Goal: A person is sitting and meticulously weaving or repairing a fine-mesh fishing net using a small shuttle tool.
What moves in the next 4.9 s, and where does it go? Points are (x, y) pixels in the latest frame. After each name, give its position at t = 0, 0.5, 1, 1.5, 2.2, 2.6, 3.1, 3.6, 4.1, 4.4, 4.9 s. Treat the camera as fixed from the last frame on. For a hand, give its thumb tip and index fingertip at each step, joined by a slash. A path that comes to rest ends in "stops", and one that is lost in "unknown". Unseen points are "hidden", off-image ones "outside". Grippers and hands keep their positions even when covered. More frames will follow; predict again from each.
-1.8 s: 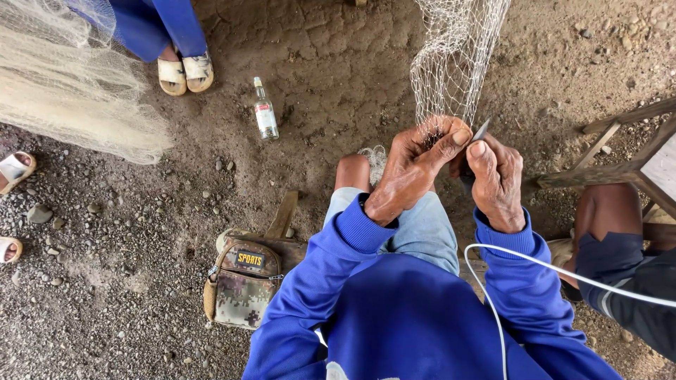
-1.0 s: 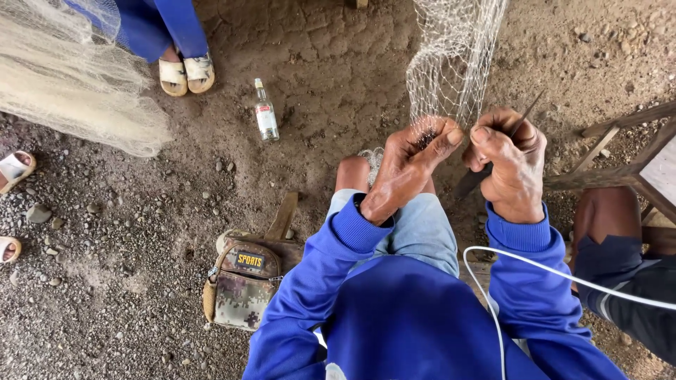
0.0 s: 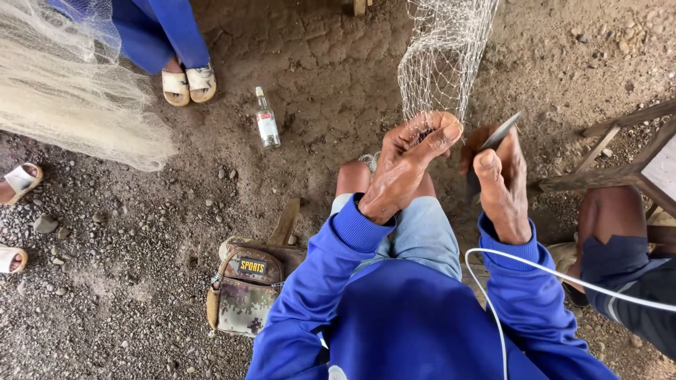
small black-handled knife: (486, 151) (478, 148) (475, 144) (471, 150) (471, 157) (470, 159) (467, 159) (469, 160) (476, 191) (475, 146) (487, 146)
left hand: (459, 126)/(456, 143) (461, 126)/(463, 136) (459, 136)/(461, 154) (456, 139)/(463, 152) (455, 145)/(460, 154) (457, 143)/(462, 152) (453, 145)/(455, 155) (454, 146)/(458, 161) (450, 144)/(447, 162) (442, 143)/(451, 167) (441, 138)/(431, 159)
right hand: (476, 146)/(460, 155) (491, 142)/(469, 154) (464, 147)/(461, 151) (488, 140)/(466, 162) (472, 152)/(473, 144) (469, 152)/(448, 146) (464, 152)/(470, 146) (470, 151)/(445, 156) (484, 154)/(453, 172) (477, 124)/(465, 138) (462, 134)/(459, 133)

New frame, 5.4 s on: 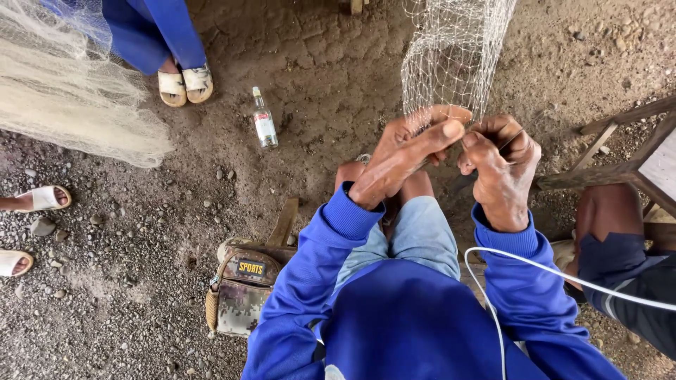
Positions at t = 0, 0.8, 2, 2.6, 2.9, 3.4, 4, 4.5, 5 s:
white mesh fishing net: (452, 58) (437, 58) (437, 66) (439, 68) (442, 67) (434, 67) (441, 59) (483, 46) (497, 45)
small black-handled knife: (492, 156) (493, 161) (470, 155) (469, 157) (468, 158) (482, 151) (495, 142) (520, 143) (524, 137)
left hand: (456, 130)/(460, 124) (448, 125)/(454, 126) (460, 130)/(460, 147) (459, 136)/(462, 150) (458, 136)/(461, 152) (444, 137)/(445, 151) (444, 132)/(441, 146) (396, 104)/(392, 82) (443, 112)/(458, 106)
right hand: (466, 135)/(468, 144) (512, 134)/(465, 163) (477, 137)/(452, 165) (479, 141)/(450, 158) (478, 143)/(450, 168) (485, 125)/(454, 121) (467, 128)/(466, 128) (498, 122)/(498, 128) (499, 117)/(501, 127)

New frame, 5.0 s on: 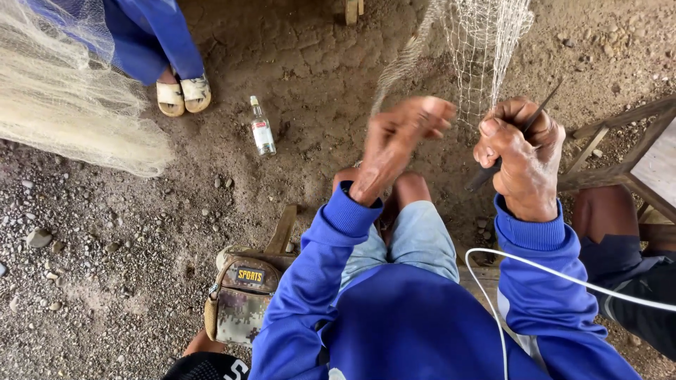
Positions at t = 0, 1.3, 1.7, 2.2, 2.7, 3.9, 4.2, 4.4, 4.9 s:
white mesh fishing net: (484, 53) (354, 43) (356, 31) (271, 36) (376, 42) (411, 56) stops
small black-handled knife: (512, 139) (430, 135) (433, 92) (549, 96) (446, 168) (444, 168) (446, 167) (450, 166) (448, 157)
left hand: (434, 116)/(449, 111) (348, 132)/(360, 128) (343, 143)/(348, 142) (239, 161)/(247, 145) (377, 117)/(386, 106) (415, 124)/(418, 124) (433, 129)/(429, 126) (433, 134)/(431, 129) (421, 130)/(429, 126)
right hand: (488, 121)/(491, 130) (440, 78)/(416, 82) (438, 35)/(451, 44) (551, 66)/(557, 71) (447, 128)/(434, 126) (426, 144)/(427, 153) (429, 144)/(432, 151) (427, 143)/(433, 147) (461, 128)/(431, 154)

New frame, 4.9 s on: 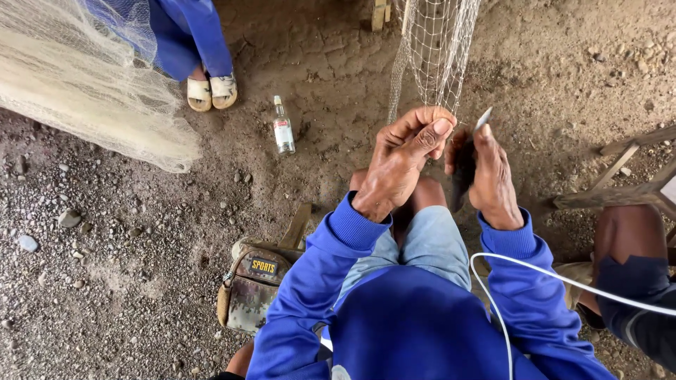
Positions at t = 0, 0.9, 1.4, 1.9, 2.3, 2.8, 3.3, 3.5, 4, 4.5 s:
white mesh fishing net: (437, 55) (449, 61) (450, 66) (452, 71) (452, 72) (456, 76) stops
small black-handled knife: (469, 154) (469, 152) (469, 160) (469, 163) (470, 163) (469, 168) (470, 170) (471, 171) stops
left hand: (445, 124)/(452, 121) (458, 130)/(462, 126) (457, 131)/(464, 126) (457, 132)/(463, 127) (457, 133)/(463, 128) (460, 143)/(466, 138) (458, 148)/(465, 138) (457, 147)/(465, 139) (459, 152)/(468, 143) (460, 154)/(469, 145)
right hand: (484, 125)/(453, 151) (477, 141)/(456, 161) (486, 152)/(464, 165) (485, 153)/(467, 174) (487, 154)/(467, 176) (490, 160)/(466, 179) (489, 165)/(465, 173) stops

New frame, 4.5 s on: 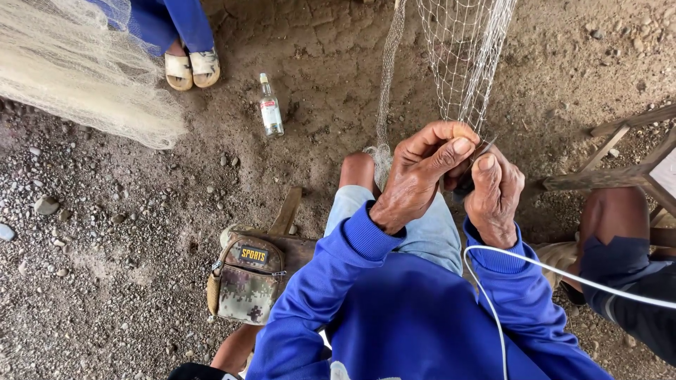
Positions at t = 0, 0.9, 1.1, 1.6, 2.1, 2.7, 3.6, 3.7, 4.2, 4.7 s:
white mesh fishing net: (465, 61) (453, 57) (456, 58) (462, 60) (465, 60) (467, 63) (456, 55) (462, 54) (473, 51) (492, 48)
small black-handled knife: (474, 165) (483, 146) (482, 146) (480, 155) (481, 157) (482, 160) (487, 137) (493, 136) (502, 154) (505, 159)
left hand: (464, 146)/(474, 136) (458, 140)/(463, 134) (462, 143)/(466, 135) (460, 144)/(468, 139) (454, 145)/(464, 141) (458, 145)/(469, 142) (450, 142)/(457, 140) (448, 140)/(451, 137) (466, 120)/(463, 120) (490, 121)/(484, 125)
right hand: (493, 160)/(465, 157) (475, 161)/(475, 143) (485, 148)/(473, 157) (498, 151)/(474, 169) (491, 145)/(462, 162) (491, 149)/(461, 167) (475, 117)/(458, 113) (474, 121)/(464, 119) (469, 139)/(470, 143) (473, 136)/(480, 144)

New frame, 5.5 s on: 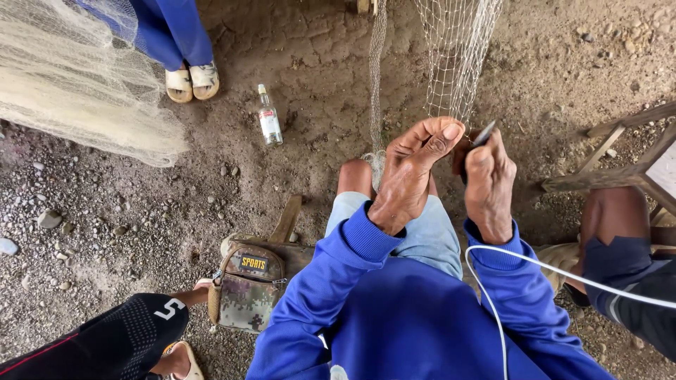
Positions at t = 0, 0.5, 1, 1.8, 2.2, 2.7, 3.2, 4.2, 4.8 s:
white mesh fishing net: (456, 59) (457, 62) (458, 66) (464, 70) (461, 67) (453, 66) (461, 68) (463, 72) (456, 70)
small black-handled knife: (474, 150) (471, 153) (470, 158) (466, 162) (478, 153) (472, 144) (474, 158) (467, 164) (486, 160)
left hand: (457, 127)/(459, 125) (457, 128)/(459, 123) (456, 133)/(458, 129) (460, 134)/(463, 139) (456, 140)/(457, 145) (448, 141)/(454, 137) (455, 143)/(458, 145) (443, 139)/(448, 147) (446, 146)/(444, 154)
right hand: (488, 151)/(467, 151) (486, 147)/(463, 159) (486, 154)/(465, 159) (481, 155)/(462, 176) (488, 151)/(468, 163) (479, 138)/(464, 153) (488, 146)/(470, 170) (477, 149)/(449, 181) (482, 128)/(460, 142)

